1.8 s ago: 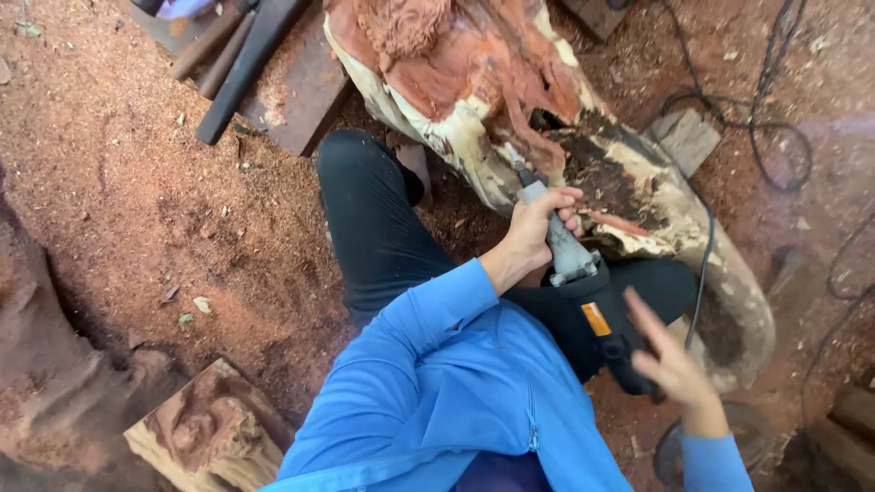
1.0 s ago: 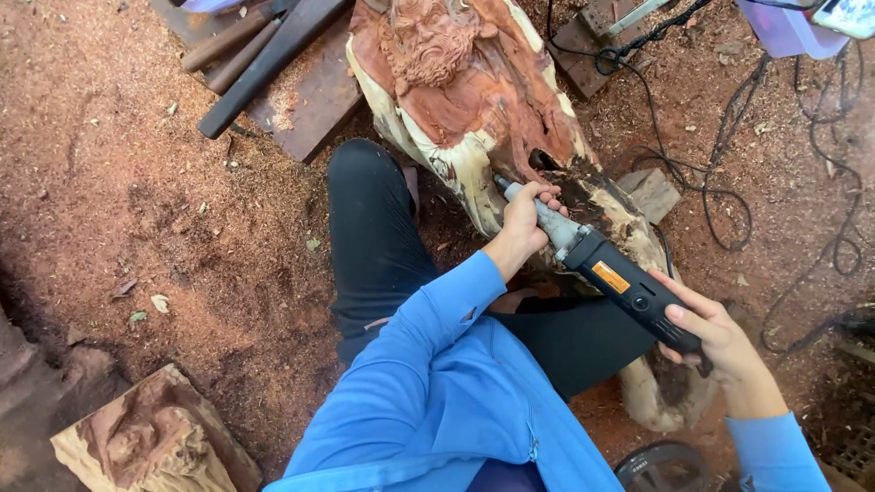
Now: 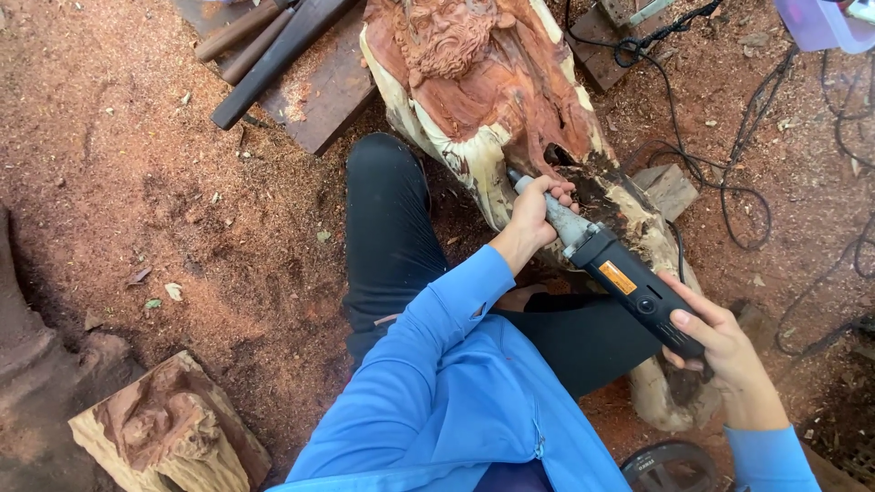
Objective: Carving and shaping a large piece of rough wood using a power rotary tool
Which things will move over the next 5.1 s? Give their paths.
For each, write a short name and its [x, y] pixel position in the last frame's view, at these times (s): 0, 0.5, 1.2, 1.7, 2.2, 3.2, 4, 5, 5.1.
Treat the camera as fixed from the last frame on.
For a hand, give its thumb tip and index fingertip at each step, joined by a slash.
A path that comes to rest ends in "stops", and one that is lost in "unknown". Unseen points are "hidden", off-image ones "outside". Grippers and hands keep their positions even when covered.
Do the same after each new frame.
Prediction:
black and silver rotary grinder: [602, 254] [603, 255] [598, 255] [613, 270] [617, 250] [605, 248] [555, 315] [595, 284] [596, 283]
left hand: [555, 182]/[565, 182] [557, 179]/[569, 179] [565, 180]/[568, 181] [573, 196]/[581, 198] [563, 187]/[567, 186] [560, 182]/[564, 181] [569, 245]/[591, 238] [589, 204]/[593, 209] [591, 204]/[599, 207]
right hand: [677, 318]/[662, 274] [675, 321]/[661, 278] [662, 324]/[652, 281] [677, 346]/[669, 292] [696, 318]/[680, 265] [672, 321]/[663, 270] [555, 403]/[575, 328] [596, 354]/[607, 320] [599, 351]/[612, 315]

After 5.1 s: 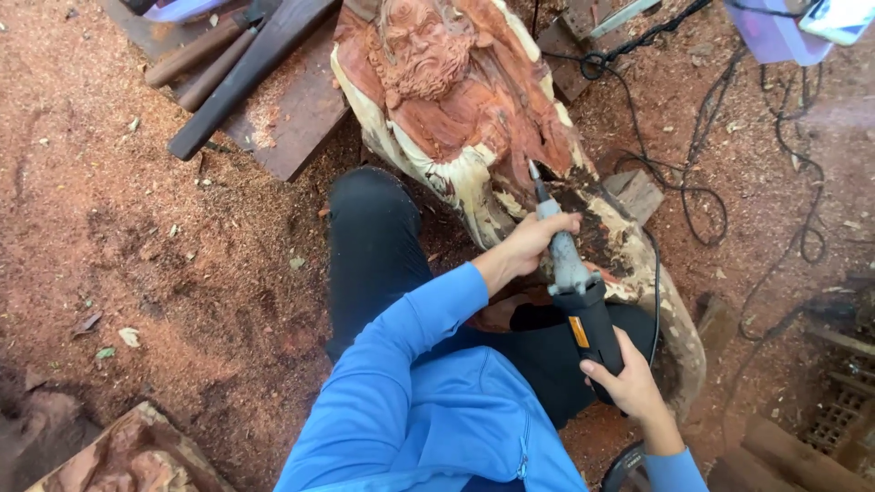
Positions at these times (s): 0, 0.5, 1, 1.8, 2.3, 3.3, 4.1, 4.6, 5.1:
black and silver rotary grinder: [580, 299] [597, 302] [599, 291] [522, 279] [507, 282] [550, 288] [510, 268] [515, 268] [516, 278]
left hand: [572, 224]/[578, 225] [578, 230]/[580, 236] [568, 219]/[574, 222] [544, 200]/[536, 198] [521, 203]/[529, 206] [548, 205]/[551, 210] [508, 183]/[514, 186] [514, 185]/[522, 188] [519, 196]/[527, 198]
right hand: [585, 367]/[595, 329] [614, 362]/[613, 327] [620, 354]/[621, 321] [516, 367]/[524, 309] [495, 363]/[503, 317] [557, 376]/[554, 328] [515, 353]/[519, 306] [517, 351]/[519, 307] [514, 359]/[517, 315]

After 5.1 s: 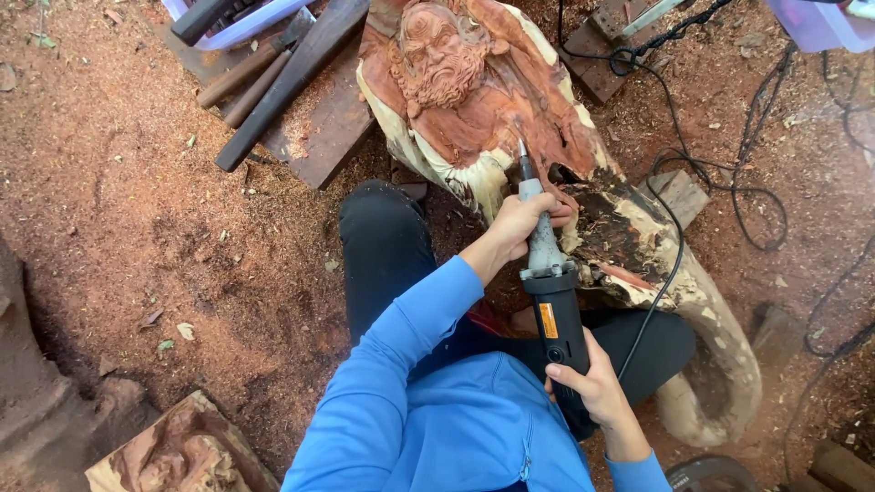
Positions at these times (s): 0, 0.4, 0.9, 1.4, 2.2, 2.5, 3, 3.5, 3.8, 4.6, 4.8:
black and silver rotary grinder: [551, 287] [548, 292] [544, 299] [540, 304] [533, 303] [532, 302] [533, 311] [522, 305] [523, 304] [548, 352] [553, 351]
left hand: [552, 204]/[560, 205] [552, 211]/[560, 216] [550, 220]/[558, 225] [550, 225]/[556, 229] [547, 224]/[554, 228] [545, 225]/[552, 229] [546, 232]/[559, 222] [549, 226]/[560, 215] [548, 226]/[559, 217] [557, 277]/[572, 274] [562, 263]/[574, 259]
right hand: [550, 369]/[554, 324] [544, 372]/[549, 330] [537, 377]/[542, 341] [532, 382]/[539, 344] [520, 378]/[533, 338] [518, 379]/[530, 340] [531, 400]/[524, 359] [508, 388]/[509, 352] [510, 386]/[510, 348] [541, 441]/[552, 389] [544, 436]/[574, 373]

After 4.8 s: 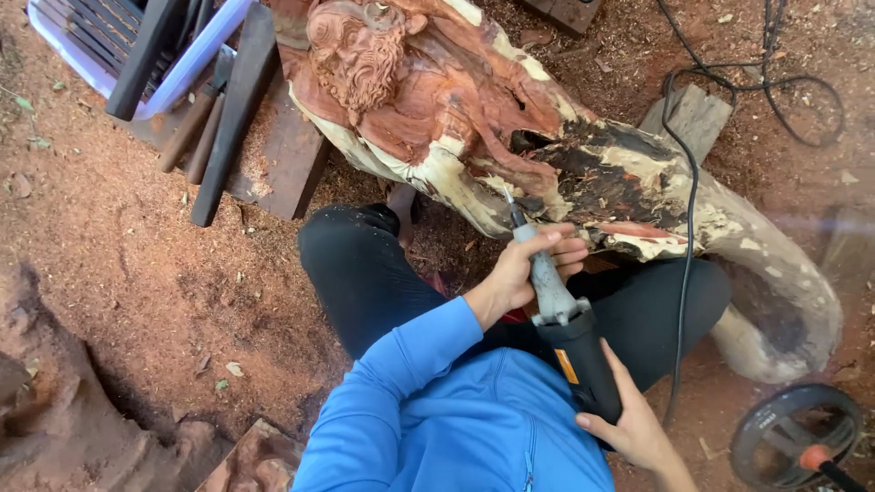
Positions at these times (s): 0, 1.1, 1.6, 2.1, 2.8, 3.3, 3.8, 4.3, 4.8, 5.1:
black and silver rotary grinder: [569, 329] [576, 292] [597, 305] [561, 284] [597, 281] [608, 285] [617, 284] [617, 271] [607, 255] [615, 252]
left hand: [554, 237]/[572, 227] [555, 212]/[565, 206] [565, 229]/[572, 206] [536, 201]/[546, 203] [554, 202]/[560, 199] [564, 205]/[565, 211] [571, 207]/[573, 210] [566, 202]/[572, 191] [550, 190]/[555, 188] [567, 189]/[569, 190]
right hand: [577, 419]/[603, 345] [604, 382]/[600, 309] [653, 402]/[642, 321] [594, 379]/[597, 308] [658, 378]/[646, 301] [674, 377]/[656, 300] [686, 373]/[667, 298] [689, 354]/[667, 283] [677, 332]/[651, 266] [682, 321]/[659, 261]

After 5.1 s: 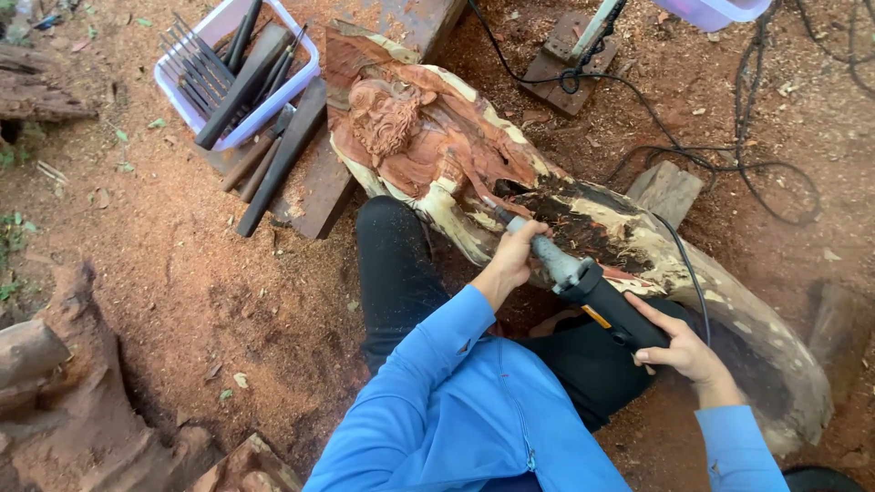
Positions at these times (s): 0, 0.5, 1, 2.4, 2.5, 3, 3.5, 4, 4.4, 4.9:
black and silver rotary grinder: [584, 286] [617, 266] [618, 263] [612, 260] [613, 260] [611, 257] [609, 260] [603, 259] [610, 271] [631, 276]
left hand: [542, 226]/[545, 228] [554, 221]/[560, 227] [556, 218]/[561, 224] [555, 219]/[560, 218] [555, 219]/[560, 217] [555, 216]/[560, 217] [547, 217]/[551, 215] [545, 214]/[548, 214] [567, 215]/[567, 219] [567, 230]/[571, 222]
right hand: [644, 355]/[626, 298] [675, 299]/[658, 271] [676, 296]/[659, 269] [662, 290]/[646, 262] [662, 289]/[645, 262] [662, 290]/[643, 261] [660, 291]/[646, 263] [653, 292]/[639, 263] [653, 328]/[643, 280] [689, 322]/[673, 284]

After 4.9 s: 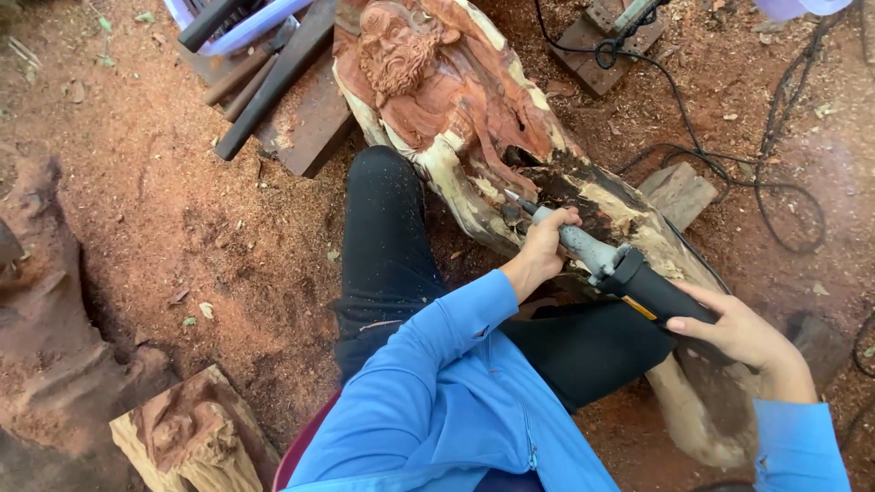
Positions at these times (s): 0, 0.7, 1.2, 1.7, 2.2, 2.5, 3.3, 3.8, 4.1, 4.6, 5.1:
black and silver rotary grinder: [625, 273] [626, 266] [617, 272] [589, 281] [582, 282] [588, 282] [606, 275] [616, 278] [623, 271] [634, 267] [642, 265]
left hand: [569, 216]/[575, 208] [572, 208]/[578, 207] [568, 210]/[577, 202] [551, 213]/[567, 205] [544, 212]/[548, 212] [551, 215]/[564, 206] [561, 209]/[569, 201] [569, 212]/[578, 205] [572, 208]/[580, 202] [579, 207]/[585, 201] [586, 207]/[593, 206]
right hand: [675, 328]/[666, 288] [676, 322]/[669, 282] [654, 332]/[656, 288] [617, 348]/[628, 301] [606, 349]/[618, 303] [617, 352]/[625, 306] [643, 341]/[648, 297] [657, 344]/[660, 298] [669, 336]/[674, 289] [686, 330]/[684, 285] [701, 326]/[693, 278]

